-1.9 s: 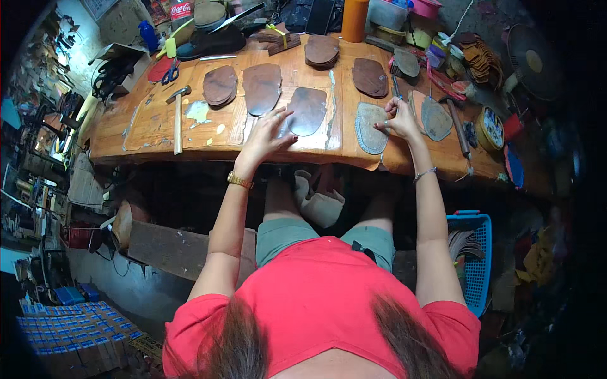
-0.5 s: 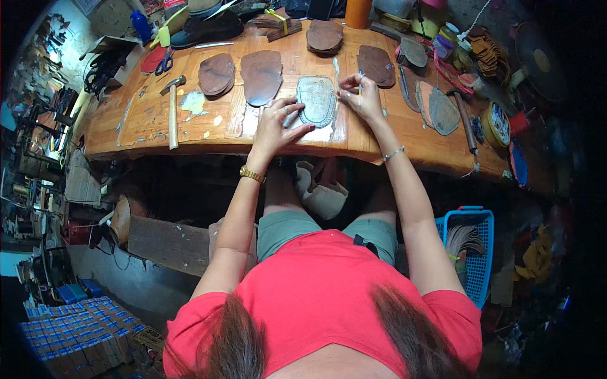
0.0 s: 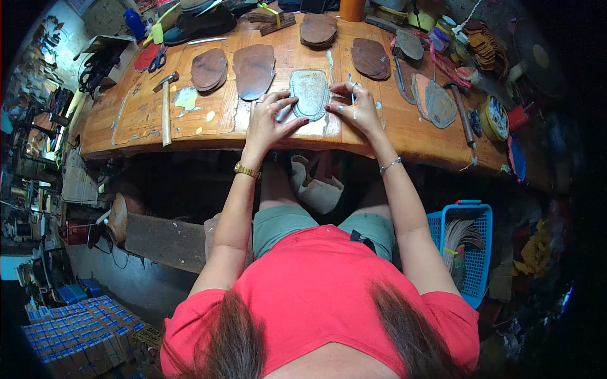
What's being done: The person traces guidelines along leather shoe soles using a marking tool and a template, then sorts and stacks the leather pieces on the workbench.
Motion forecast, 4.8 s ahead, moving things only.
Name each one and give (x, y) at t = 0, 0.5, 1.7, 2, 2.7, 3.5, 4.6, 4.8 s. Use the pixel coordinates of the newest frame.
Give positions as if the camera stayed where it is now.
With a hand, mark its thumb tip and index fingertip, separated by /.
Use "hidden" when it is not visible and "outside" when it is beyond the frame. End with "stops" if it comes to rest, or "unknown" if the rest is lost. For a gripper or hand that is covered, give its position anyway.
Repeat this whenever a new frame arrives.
thin marking pen: (353, 97) (352, 95) (352, 96) (351, 97) (352, 96) (379, 88) (335, 75) (336, 76)
left hand: (304, 120)/(295, 100) (308, 120)/(275, 72) (304, 120)/(295, 96) (304, 121)/(294, 97) (306, 120)/(296, 94) (309, 109)/(301, 95) (314, 108)/(314, 90) (315, 108)/(315, 90)
right hand: (328, 105)/(332, 91) (327, 106)/(332, 92) (327, 107)/(333, 95) (327, 107)/(333, 95) (327, 107)/(332, 94) (363, 68)/(356, 66) (330, 76)/(329, 76) (328, 76)/(328, 77)

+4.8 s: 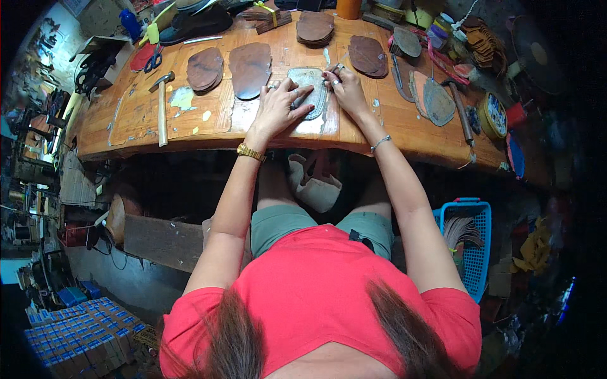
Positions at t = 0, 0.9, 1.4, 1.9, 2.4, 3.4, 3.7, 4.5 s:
thin marking pen: (332, 74) (326, 74) (328, 77) (331, 78) (332, 80) (326, 85) (331, 84) (325, 87)
left hand: (311, 107)/(311, 89) (311, 107)/(306, 91) (307, 115)/(303, 91) stops
right hand: (325, 74)/(325, 75) (322, 79)/(323, 78) (325, 79)/(325, 78) (325, 79)/(326, 80) (325, 81)/(324, 82) (320, 90)/(321, 90) (325, 90)/(324, 91) (320, 93)/(320, 92)

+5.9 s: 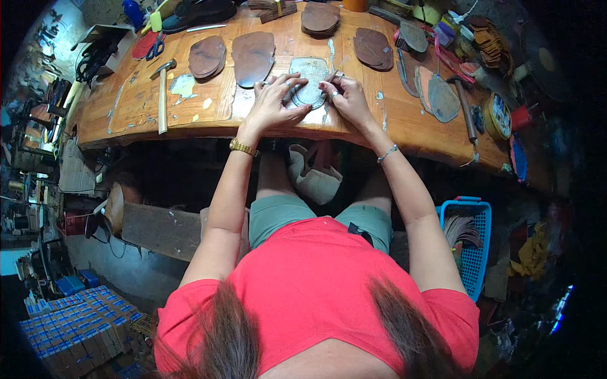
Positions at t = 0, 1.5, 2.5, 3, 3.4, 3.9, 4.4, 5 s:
thin marking pen: (329, 81) (324, 86) (320, 88) (322, 85) (320, 85) (314, 85) (306, 86) (307, 83)
left hand: (308, 109)/(305, 82) (304, 113)/(305, 82) (304, 112)/(306, 83) (299, 108)/(305, 83) (300, 108)/(304, 82) (300, 108)/(301, 79) (299, 108)/(292, 61) (298, 109)/(291, 61)
right hand: (322, 86)/(324, 86) (316, 89)/(320, 90) (313, 94)/(315, 93) (315, 91)/(314, 91) (310, 92)/(312, 91) (307, 92)/(308, 91) (300, 96)/(303, 94) (301, 88)/(301, 85)

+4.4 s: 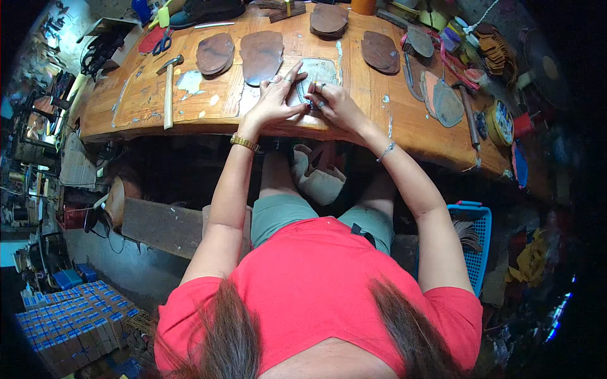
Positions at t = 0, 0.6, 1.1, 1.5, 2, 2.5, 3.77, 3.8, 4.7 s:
thin marking pen: (314, 87) (315, 83) (309, 84) (310, 81) (314, 75) (305, 80) (303, 74) (302, 73) (302, 68)
left hand: (306, 109)/(301, 62) (305, 110)/(300, 61) (306, 110)/(299, 62) (308, 109)/(300, 61) (307, 110)/(299, 61) (306, 101)/(296, 61) (303, 102)/(295, 83) (304, 102)/(296, 83) (304, 103)/(295, 90)
right hand: (308, 97)/(311, 94) (309, 89)/(309, 86) (305, 91)/(305, 86) (304, 87)/(303, 85) (306, 81)/(306, 80) (301, 83)/(302, 79) (302, 78)/(302, 76) (301, 80)/(301, 76) (300, 74)/(305, 72)

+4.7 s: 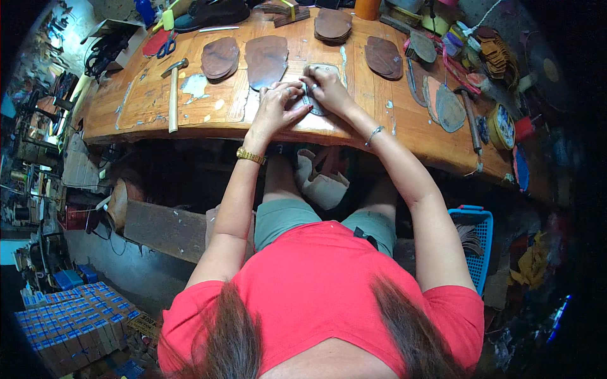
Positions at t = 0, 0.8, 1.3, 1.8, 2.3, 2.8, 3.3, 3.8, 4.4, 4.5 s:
thin marking pen: (306, 73) (318, 60) (319, 57) (304, 67) (308, 64) (320, 50) (354, 53) (361, 70) (348, 77) (350, 78)
left hand: (308, 108)/(299, 95) (308, 109)/(300, 94) (307, 110)/(298, 95) (310, 109)/(303, 87) (310, 109)/(307, 91) (311, 109)/(309, 91) (320, 115)/(308, 92) stops
right hand: (304, 79)/(309, 77) (307, 72)/(312, 74) (305, 71)/(308, 73) (301, 69)/(304, 68) (303, 66)/(307, 65) (307, 59)/(310, 65) (339, 52)/(337, 57) (351, 72)/(347, 79) (345, 77)/(344, 80) (344, 77)/(343, 80)

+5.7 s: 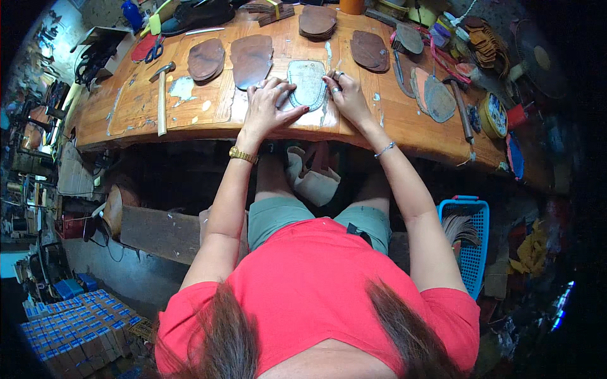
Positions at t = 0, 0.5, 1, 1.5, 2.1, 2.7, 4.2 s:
right hand: (328, 78)/(328, 80) (324, 83)/(325, 83) (327, 81)/(328, 81) (325, 83)/(325, 83) (329, 81)/(326, 85) (330, 81)/(327, 86) (321, 91)/(322, 91)

